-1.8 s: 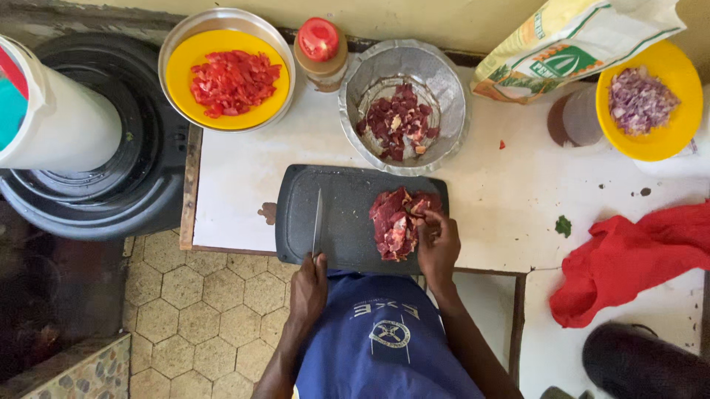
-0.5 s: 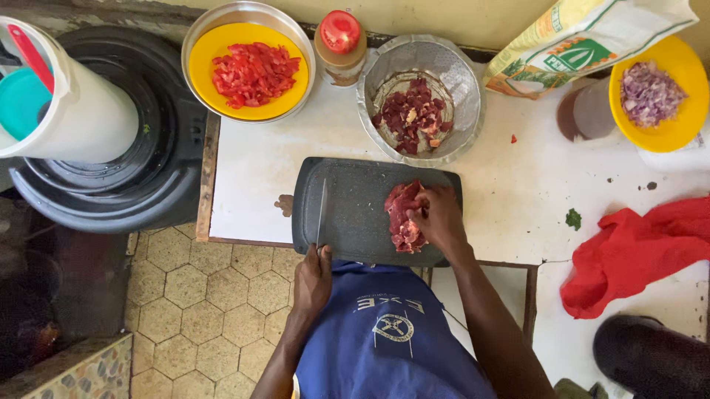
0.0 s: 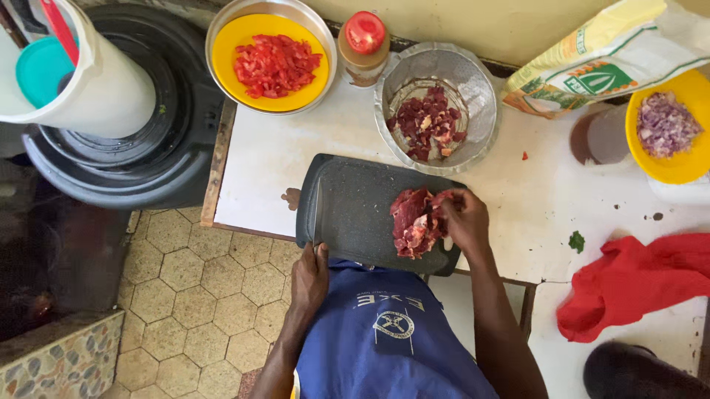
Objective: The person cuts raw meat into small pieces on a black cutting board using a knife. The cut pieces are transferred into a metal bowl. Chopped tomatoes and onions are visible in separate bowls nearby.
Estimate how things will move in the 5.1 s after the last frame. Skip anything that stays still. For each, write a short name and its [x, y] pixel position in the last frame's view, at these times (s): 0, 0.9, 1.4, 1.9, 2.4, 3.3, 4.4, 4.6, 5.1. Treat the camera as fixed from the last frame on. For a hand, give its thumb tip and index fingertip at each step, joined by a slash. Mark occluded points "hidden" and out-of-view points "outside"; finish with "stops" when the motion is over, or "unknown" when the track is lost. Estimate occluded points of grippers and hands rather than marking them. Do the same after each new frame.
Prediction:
kitchen knife: [316, 215] [298, 211] [286, 212] [317, 216] [327, 210] [318, 213] [319, 219] [323, 210] [325, 213]
strip of raw meat: [443, 201] [432, 190] [357, 194] [363, 194] [350, 197] [343, 198] stops
left hand: [322, 246]/[321, 253] [306, 237]/[307, 248] [296, 240]/[298, 250] [321, 246]/[321, 258] [329, 236]/[328, 247] [325, 240]/[319, 247] [324, 245]/[316, 253] [327, 237]/[320, 246] [325, 233]/[316, 238]
right hand: [438, 203]/[438, 197] [455, 192]/[453, 182] [355, 189]/[357, 160] [359, 198]/[359, 191] [351, 202]/[353, 188] [332, 201]/[337, 194] [340, 201]/[334, 196] stops

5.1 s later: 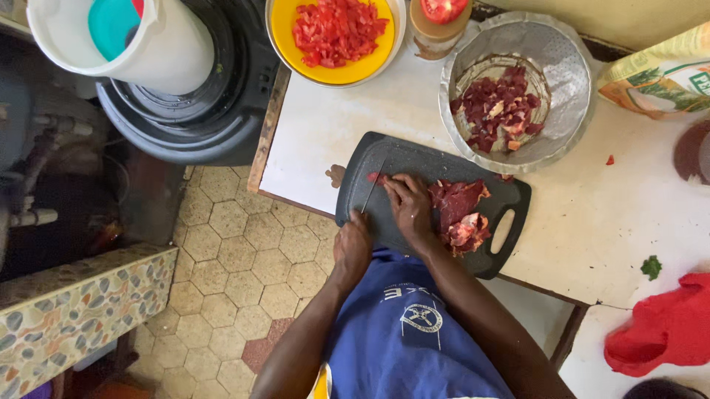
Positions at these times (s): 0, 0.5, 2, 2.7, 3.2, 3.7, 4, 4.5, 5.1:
kitchen knife: [369, 195] [363, 196] [374, 199] [369, 215] [375, 213] [378, 194] [378, 201] [378, 200] [387, 199]
strip of raw meat: [389, 182] [388, 187] [401, 198] [396, 197] [400, 195] [404, 197] [407, 196] [410, 196] [413, 196]
left hand: [367, 217]/[357, 219] [359, 225]/[349, 226] [372, 224]/[363, 228] [364, 238]/[355, 237] [370, 238]/[360, 240] [374, 221]/[365, 227] [373, 226]/[364, 228] [370, 223]/[365, 228] [382, 222]/[373, 230]
right hand: [386, 185]/[383, 180] [390, 189]/[389, 176] [393, 190]/[390, 186] [392, 191]/[390, 184] [395, 188]/[395, 184] [400, 195]/[397, 183] [396, 192]/[396, 183] [402, 196]/[402, 188] [400, 196]/[402, 181]

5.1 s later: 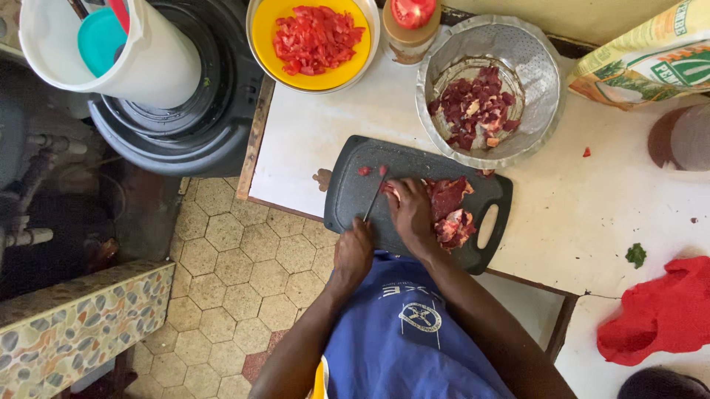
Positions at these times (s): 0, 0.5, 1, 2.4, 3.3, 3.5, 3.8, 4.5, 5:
kitchen knife: [374, 199] [372, 196] [371, 200] [366, 220] [347, 191] [332, 196] [332, 197] [341, 193] [366, 183]
strip of raw meat: [392, 190] [392, 187] [390, 182] [386, 192] [406, 201] [406, 201] [406, 201] [381, 184] [390, 189]
bunch of small diced meat pieces: [373, 171] [373, 171] [373, 171] [373, 171] [365, 170] [378, 172] [469, 110] hidden hidden
left hand: [370, 222]/[362, 231] [368, 225]/[357, 228] [367, 225]/[359, 231] [366, 263]/[354, 252] [350, 223]/[344, 229] [340, 227]/[338, 236] [338, 227]/[337, 236] [347, 225]/[345, 237] [369, 214]/[362, 224]
right hand: [386, 195]/[387, 181] [383, 189]/[382, 185] [383, 190]/[382, 187] [385, 195]/[385, 195] [356, 170]/[357, 174] [374, 175]/[369, 171] [449, 127]/[448, 119] [378, 193]/[384, 181] [398, 205]/[399, 186]

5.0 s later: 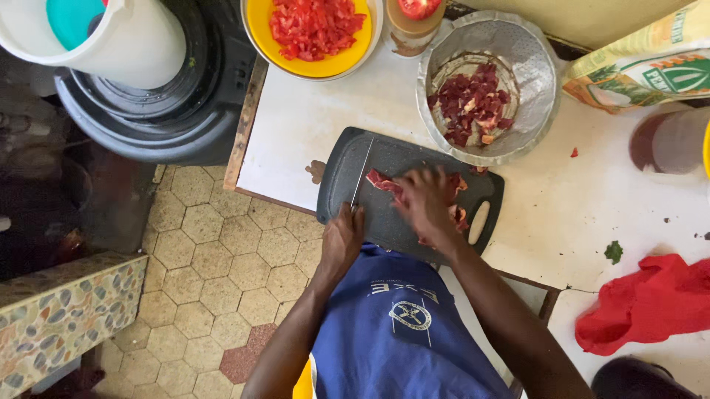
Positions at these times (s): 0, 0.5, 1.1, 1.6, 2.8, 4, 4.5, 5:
kitchen knife: [361, 177] [340, 178] [349, 183] [349, 186] [360, 187] [349, 216] [360, 196] [349, 216]
strip of raw meat: [387, 184] [386, 163] [380, 183] [378, 186] stops
left hand: [363, 209]/[356, 219] [345, 213]/[340, 221] [352, 217]/[345, 225] [350, 221]/[343, 229] [355, 220]/[344, 219] [342, 243]/[334, 247] [354, 222]/[345, 229] [342, 243]/[331, 244]
right hand: [392, 201]/[393, 181] [389, 176]/[392, 163] [382, 212]/[388, 203] [379, 199]/[392, 179] [365, 188]/[364, 183] [370, 188]/[367, 185] stops

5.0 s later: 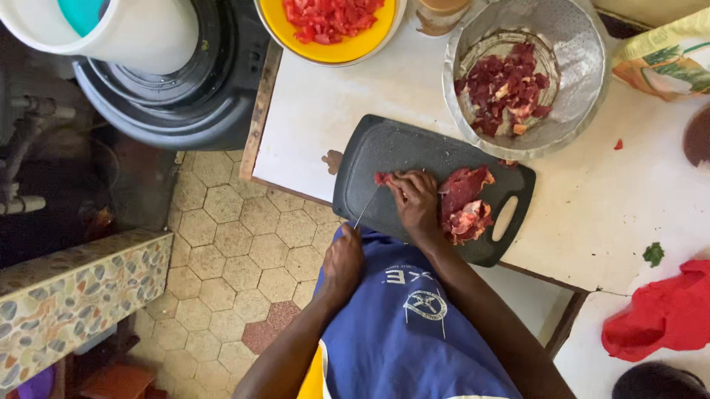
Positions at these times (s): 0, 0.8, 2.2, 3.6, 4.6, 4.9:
kitchen knife: [366, 206] [365, 212] [371, 209] [356, 175] [363, 170] [361, 155]
strip of raw meat: [393, 181] [398, 180] [400, 182] [413, 192] [391, 191] [397, 180]
small cube of raw meat: [379, 178] [379, 178] [379, 178] [514, 108] hidden hidden
left hand: [358, 235]/[347, 235] [356, 240]/[345, 242] [360, 238]/[348, 235] [357, 209]/[350, 216] [386, 206]/[370, 218] [379, 192]/[370, 205]
right hand: [387, 183]/[390, 180] [394, 182]/[396, 180] [395, 185]/[397, 180] [495, 129]/[508, 107] [390, 191]/[386, 178] [403, 181]/[411, 164]

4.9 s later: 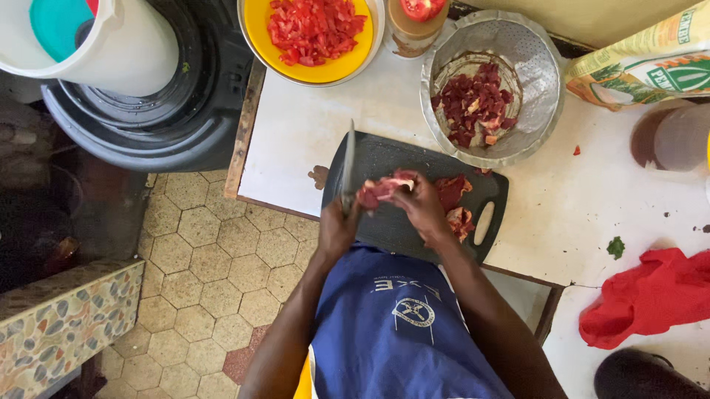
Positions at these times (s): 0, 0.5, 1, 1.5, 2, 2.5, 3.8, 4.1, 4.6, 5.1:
kitchen knife: [348, 166] [369, 157] [370, 174] [367, 191] [368, 181] [358, 225] [333, 216] [318, 215] [347, 214] [352, 211]
strip of raw meat: [384, 190] [369, 181] [371, 184] [367, 184] [369, 186] [377, 184] [417, 164] [423, 167] stops
small chunk of raw meat: hidden hidden hidden hidden hidden [357, 194] [357, 194] [354, 199] [376, 188] [375, 190]
left hand: [368, 201]/[360, 215] [368, 189]/[353, 181] [366, 207]/[360, 210] [363, 234]/[356, 227] [363, 226]/[354, 213] [356, 264]/[345, 254] [339, 249]/[338, 259] [328, 250]/[329, 260] [350, 245]/[348, 252] [352, 240]/[349, 246]
right hand: [390, 190]/[395, 174] [371, 188]/[372, 176] [372, 188]/[379, 169] [377, 186]/[378, 187] [377, 188]/[378, 189] [379, 188]/[382, 190] [420, 165]/[415, 154] [365, 191]/[354, 180] [368, 193]/[379, 181] [368, 198]/[390, 171]

